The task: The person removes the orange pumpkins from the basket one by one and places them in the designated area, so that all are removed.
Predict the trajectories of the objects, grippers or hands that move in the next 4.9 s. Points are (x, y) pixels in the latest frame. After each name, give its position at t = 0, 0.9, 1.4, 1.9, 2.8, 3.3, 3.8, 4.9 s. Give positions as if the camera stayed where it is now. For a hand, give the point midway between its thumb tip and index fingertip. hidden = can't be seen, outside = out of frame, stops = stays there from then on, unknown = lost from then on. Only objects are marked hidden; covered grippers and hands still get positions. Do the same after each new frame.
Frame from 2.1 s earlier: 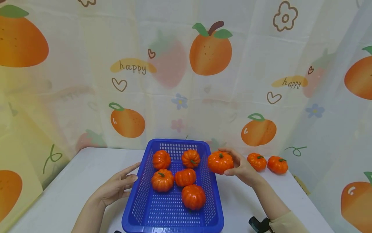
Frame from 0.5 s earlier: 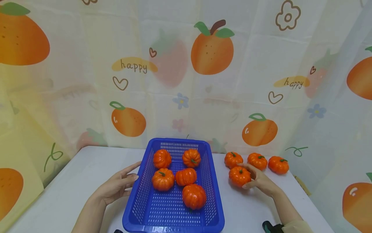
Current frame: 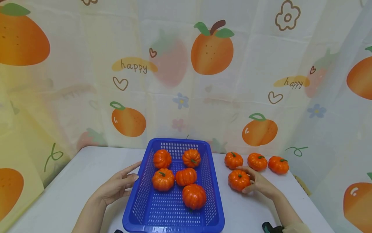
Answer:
small orange pumpkin: (194, 196) (194, 196) (194, 196) (194, 196) (194, 196) (192, 197) (184, 204) (193, 180)
right hand: (235, 177) (235, 176) (237, 165) (219, 172) (183, 188) (180, 196) (178, 207) (187, 178)

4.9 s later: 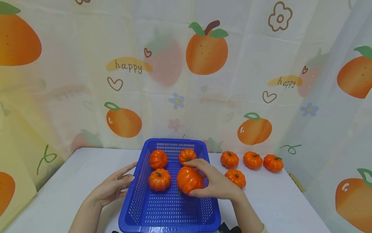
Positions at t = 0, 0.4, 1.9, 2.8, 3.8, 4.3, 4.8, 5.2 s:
small orange pumpkin: (189, 180) (204, 168) (259, 167) (261, 177) (260, 181) stops
right hand: (183, 178) (200, 167) (255, 163) (258, 175) (257, 179) (257, 178) (260, 171) (259, 162)

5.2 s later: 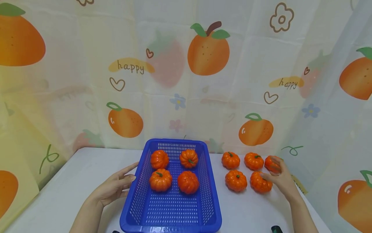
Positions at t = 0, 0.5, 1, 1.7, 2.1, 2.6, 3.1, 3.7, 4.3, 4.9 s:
small orange pumpkin: (188, 182) (188, 182) (188, 182) (188, 182) (188, 182) (187, 182) (184, 184) (182, 187) (184, 176) (184, 168)
right hand: (261, 163) (244, 160) (220, 167) (191, 171) (179, 174) (177, 176) (177, 185) (175, 186) (177, 175) (179, 166)

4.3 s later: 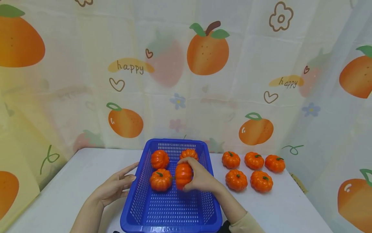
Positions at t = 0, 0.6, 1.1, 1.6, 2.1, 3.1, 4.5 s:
small orange pumpkin: (184, 176) (184, 167) (190, 165) (200, 158) (216, 157) (268, 155) (288, 179)
right hand: (177, 175) (180, 165) (188, 164) (197, 156) (213, 155) (263, 152) (287, 177)

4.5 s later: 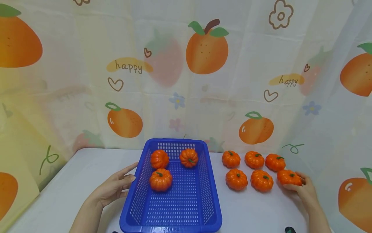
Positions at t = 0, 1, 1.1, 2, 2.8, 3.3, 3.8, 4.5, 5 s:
right hand: (288, 177) (284, 177) (285, 177) (284, 149) (235, 120) (191, 119) (162, 140) (155, 169) (157, 185)

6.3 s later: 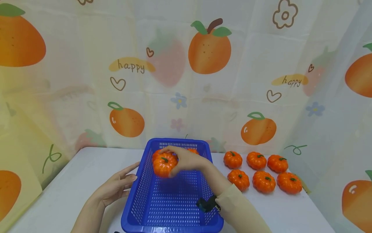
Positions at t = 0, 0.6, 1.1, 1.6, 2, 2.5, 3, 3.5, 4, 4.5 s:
small orange pumpkin: (165, 164) (186, 144) (209, 153) (238, 167) (245, 178) (247, 201) (245, 207) stops
right hand: (161, 164) (183, 143) (208, 152) (233, 165) (242, 176) (244, 198) (241, 204) (243, 205) (244, 202) (244, 181)

